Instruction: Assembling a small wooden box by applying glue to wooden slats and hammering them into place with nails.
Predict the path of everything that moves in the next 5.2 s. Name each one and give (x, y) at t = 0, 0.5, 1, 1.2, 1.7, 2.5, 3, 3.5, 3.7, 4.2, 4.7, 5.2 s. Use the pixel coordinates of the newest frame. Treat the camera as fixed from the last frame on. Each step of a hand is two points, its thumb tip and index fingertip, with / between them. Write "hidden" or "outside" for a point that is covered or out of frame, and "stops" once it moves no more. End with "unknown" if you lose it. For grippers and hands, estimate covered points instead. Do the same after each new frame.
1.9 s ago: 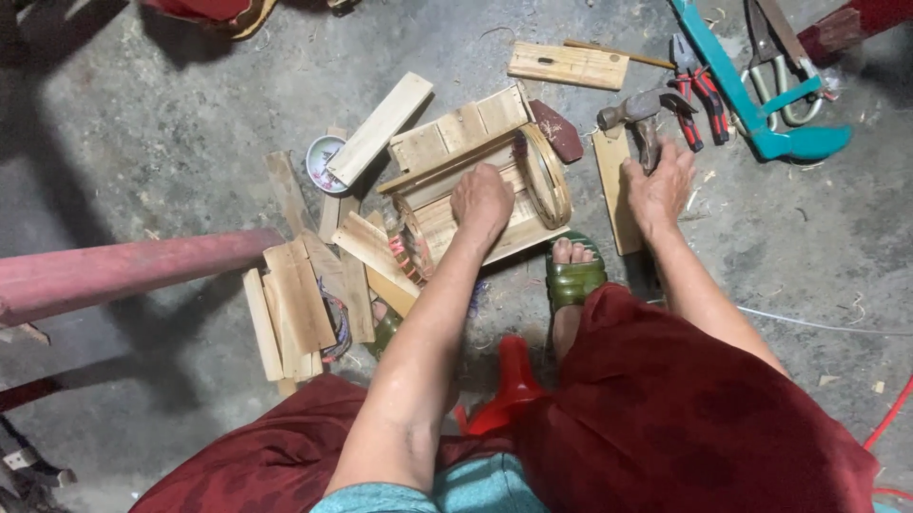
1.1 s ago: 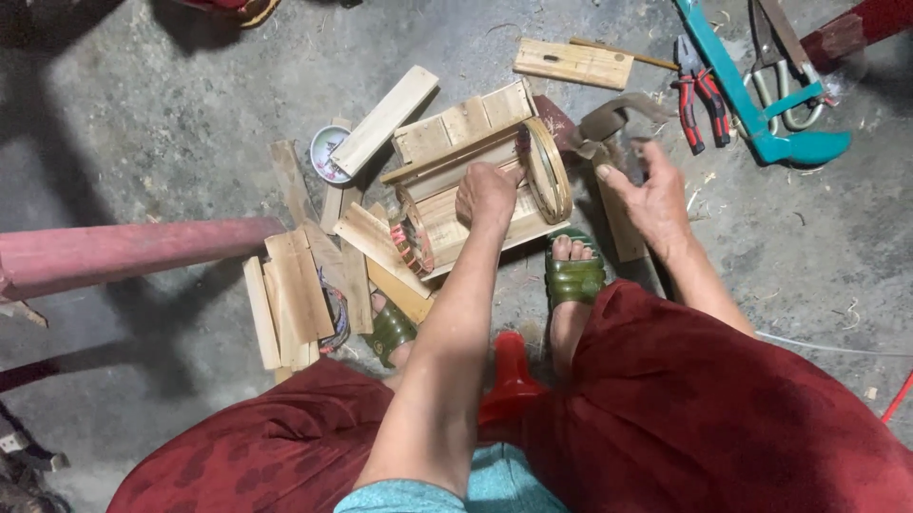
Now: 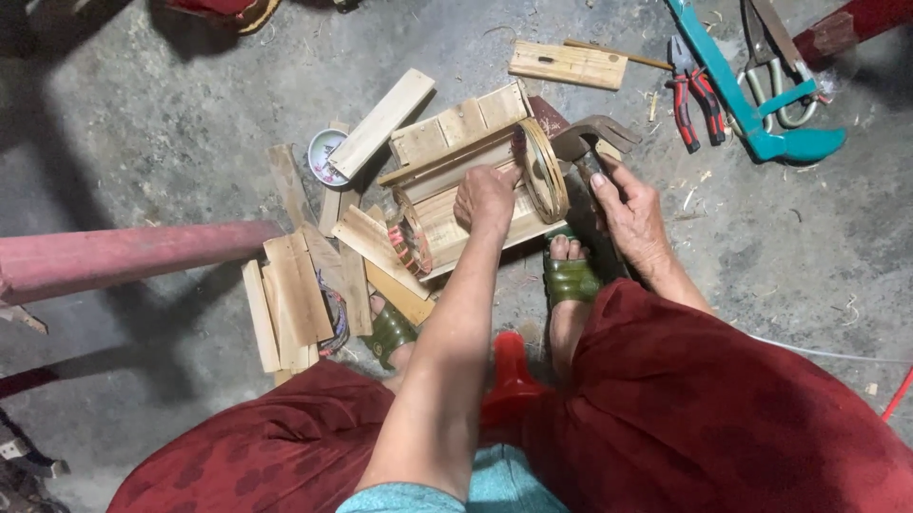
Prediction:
claw hammer: (599, 185) (595, 190) (715, 101) (843, 82) (639, 172) (577, 202) (580, 202) (615, 184) (633, 178) (622, 175) (610, 177) (617, 189)
left hand: (518, 177)/(512, 188) (519, 177)/(512, 186) (510, 177)/(506, 200) (507, 180)/(500, 193) (516, 183)/(504, 188) (496, 176)/(509, 198) (498, 179)/(507, 191) (515, 191)/(504, 193) (515, 198)/(508, 190) (431, 291)/(441, 309) (420, 201)/(431, 208) (433, 185)/(427, 178)
right hand: (599, 180)/(594, 157) (583, 190)/(584, 168) (673, 115)/(707, 73) (787, 55)/(863, 2) (615, 174)/(621, 150) (565, 179)/(563, 193) (567, 172)/(568, 192) (602, 172)/(599, 167) (610, 181)/(619, 158) (608, 177)/(607, 163) (603, 184)/(600, 164) (601, 194)/(601, 188)

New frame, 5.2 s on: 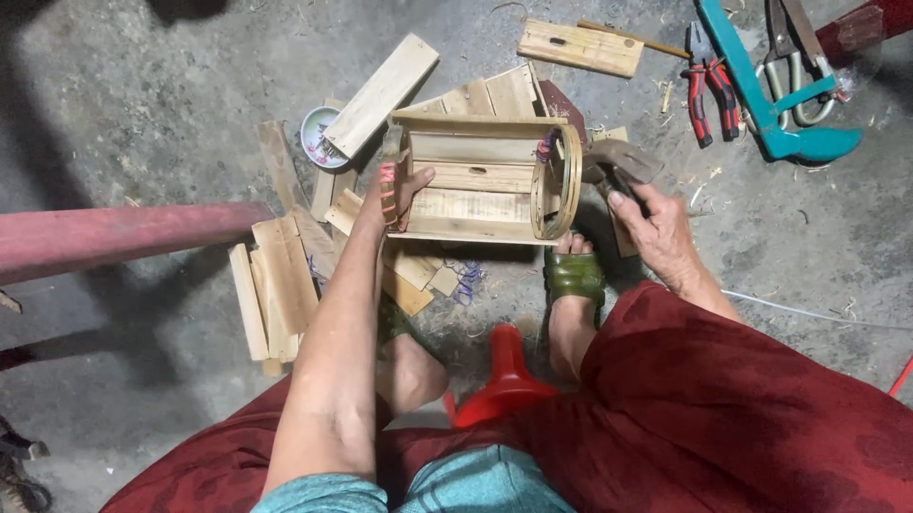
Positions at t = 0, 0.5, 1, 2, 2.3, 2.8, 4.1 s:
claw hammer: (628, 194) (630, 186) (673, 159) (673, 114) (668, 131) (643, 151) (611, 232)
left hand: (430, 177)/(425, 169) (435, 162)/(414, 156) (401, 131)/(408, 153) (417, 155)/(407, 163) (417, 152)/(408, 168) (430, 167)/(422, 168) (449, 212)/(410, 217)
right hand: (611, 198)/(611, 191) (616, 194)/(619, 180) (655, 156)/(651, 160) (657, 114)/(677, 86) (653, 109)/(666, 93) (615, 166)/(634, 142) (585, 231)/(596, 190)

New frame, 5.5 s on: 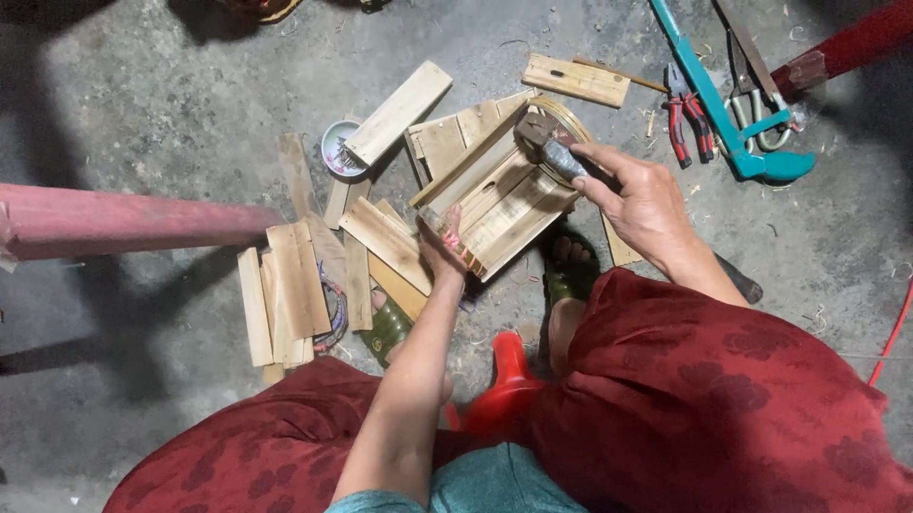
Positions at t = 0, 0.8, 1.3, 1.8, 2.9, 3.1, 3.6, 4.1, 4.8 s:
left hand: (442, 198)/(418, 214) (427, 193)/(447, 216) (439, 193)/(449, 211) (436, 192)/(445, 212) (453, 201)/(436, 211) (430, 195)/(445, 216) (425, 200)/(446, 216) (419, 212)/(439, 218) (453, 203)/(459, 214)
right hand: (579, 184)/(573, 146) (597, 199)/(587, 164) (597, 197)/(587, 167) (589, 199)/(580, 170) (591, 196)/(583, 168) (599, 203)/(587, 168) (596, 207)/(585, 177) (586, 197)/(576, 168) (585, 196)/(573, 168)

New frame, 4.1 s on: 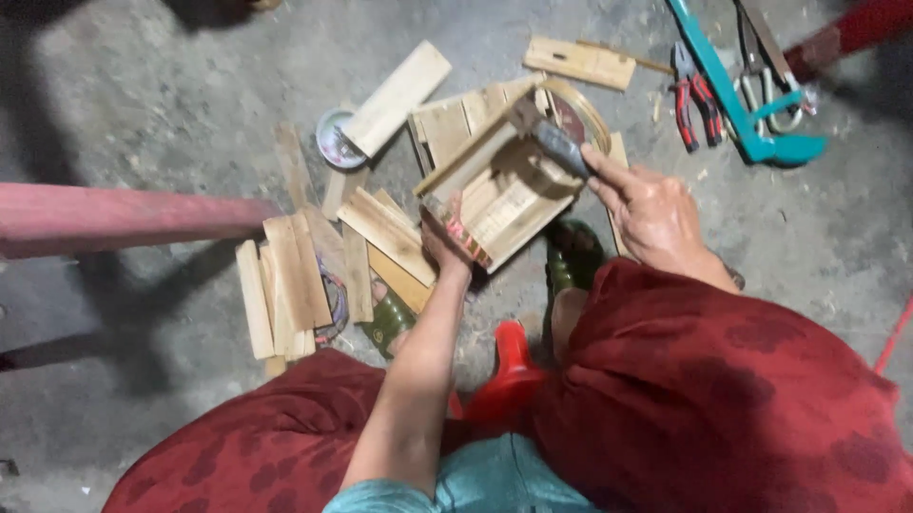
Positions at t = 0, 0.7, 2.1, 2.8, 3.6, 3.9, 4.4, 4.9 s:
claw hammer: (591, 174) (592, 175) (658, 135) (657, 147) stops
wooden slat box with hoop ends: (505, 174) (508, 178) (507, 186) (503, 171) (510, 172) (503, 173) (492, 191) (479, 190)
left hand: (422, 202)/(442, 209) (456, 194)/(463, 205) (453, 197)/(426, 206) (405, 169)/(424, 179) (446, 170)/(416, 141) (430, 166)/(410, 152) (385, 205)/(413, 186) (367, 184)/(403, 165)
right hand: (594, 188)/(584, 159) (593, 188)/(581, 159) (654, 156)/(668, 129) (538, 98)/(524, 84) (570, 132)/(564, 147) (557, 150)/(562, 153) (557, 173)/(562, 170) (545, 193)/(552, 175)

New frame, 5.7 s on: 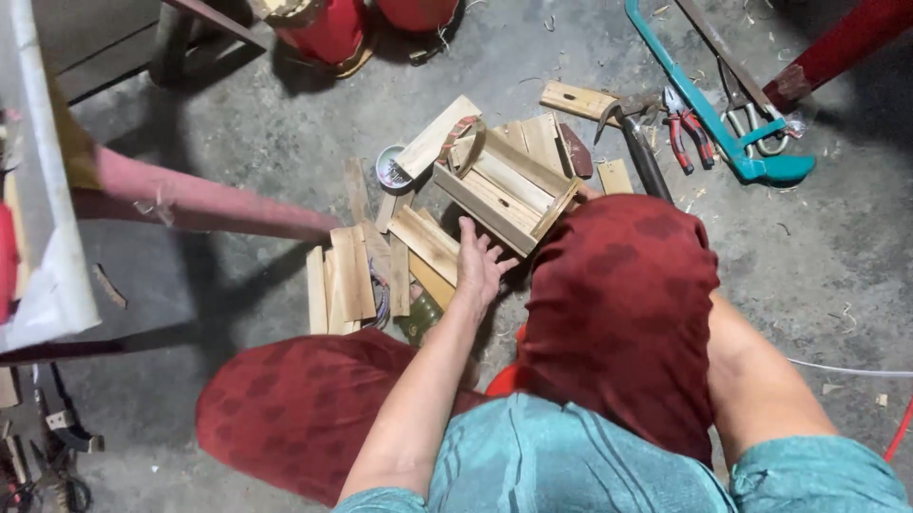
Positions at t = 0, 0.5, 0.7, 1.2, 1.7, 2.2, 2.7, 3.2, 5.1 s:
wooden slat box with hoop ends: (506, 188) (507, 201) (510, 202) (503, 197) (507, 174) (503, 176) (521, 166) (528, 169) (525, 179)
wide pale wooden slat: (435, 135) (435, 135) (435, 135) (435, 135) (435, 135) (438, 131) (423, 126) (429, 109) (460, 79)
left hand: (460, 217)/(476, 227) (476, 239)/(480, 242) (462, 238)/(471, 240) (458, 237)/(469, 245) (428, 207)/(408, 215) (404, 158)/(392, 163) (391, 150)/(386, 153) (391, 155)/(385, 157) (425, 161)/(421, 168)
right hand: (561, 199)/(564, 187) (564, 203)/(566, 198) (570, 203)/(569, 195) (554, 192)/(552, 185) (557, 174)/(558, 173) (554, 173)/(554, 164) (566, 158)/(568, 150) (573, 162)/(585, 140) unknown

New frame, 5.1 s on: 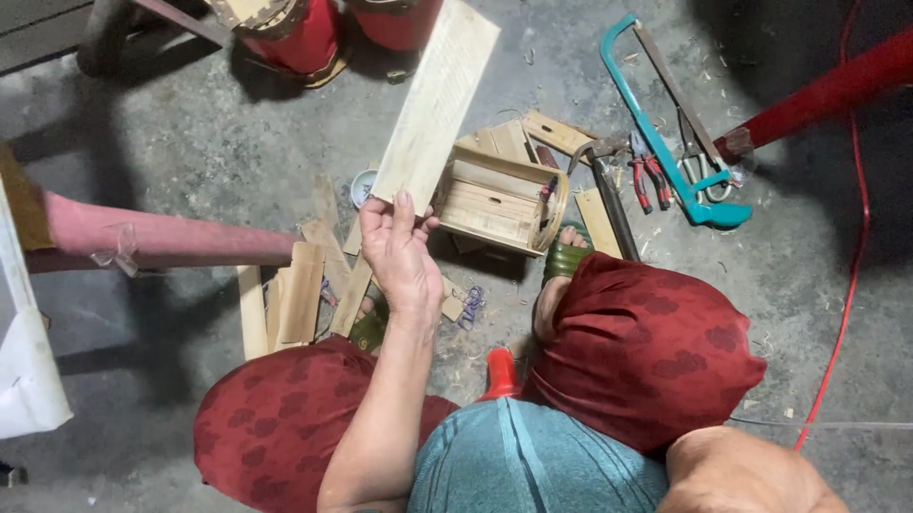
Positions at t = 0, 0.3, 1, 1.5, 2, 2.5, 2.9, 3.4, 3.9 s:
wooden slat box with hoop ends: (499, 200) (499, 200) (499, 200) (499, 200) (492, 196) (490, 191) (479, 202) (480, 199) (480, 193)
wide pale wooden slat: (435, 107) (462, 106) (561, 125) (568, 106) (560, 104) (553, 102) (540, 129) (507, 103) (504, 103)
left hand: (399, 189)/(394, 195) (414, 199)/(406, 193) (471, 118)/(465, 83) (425, 183)/(420, 140) (435, 157)/(439, 148) (434, 166)/(437, 157) (439, 167)/(441, 177) (435, 152)/(439, 162) (435, 147)/(439, 156)

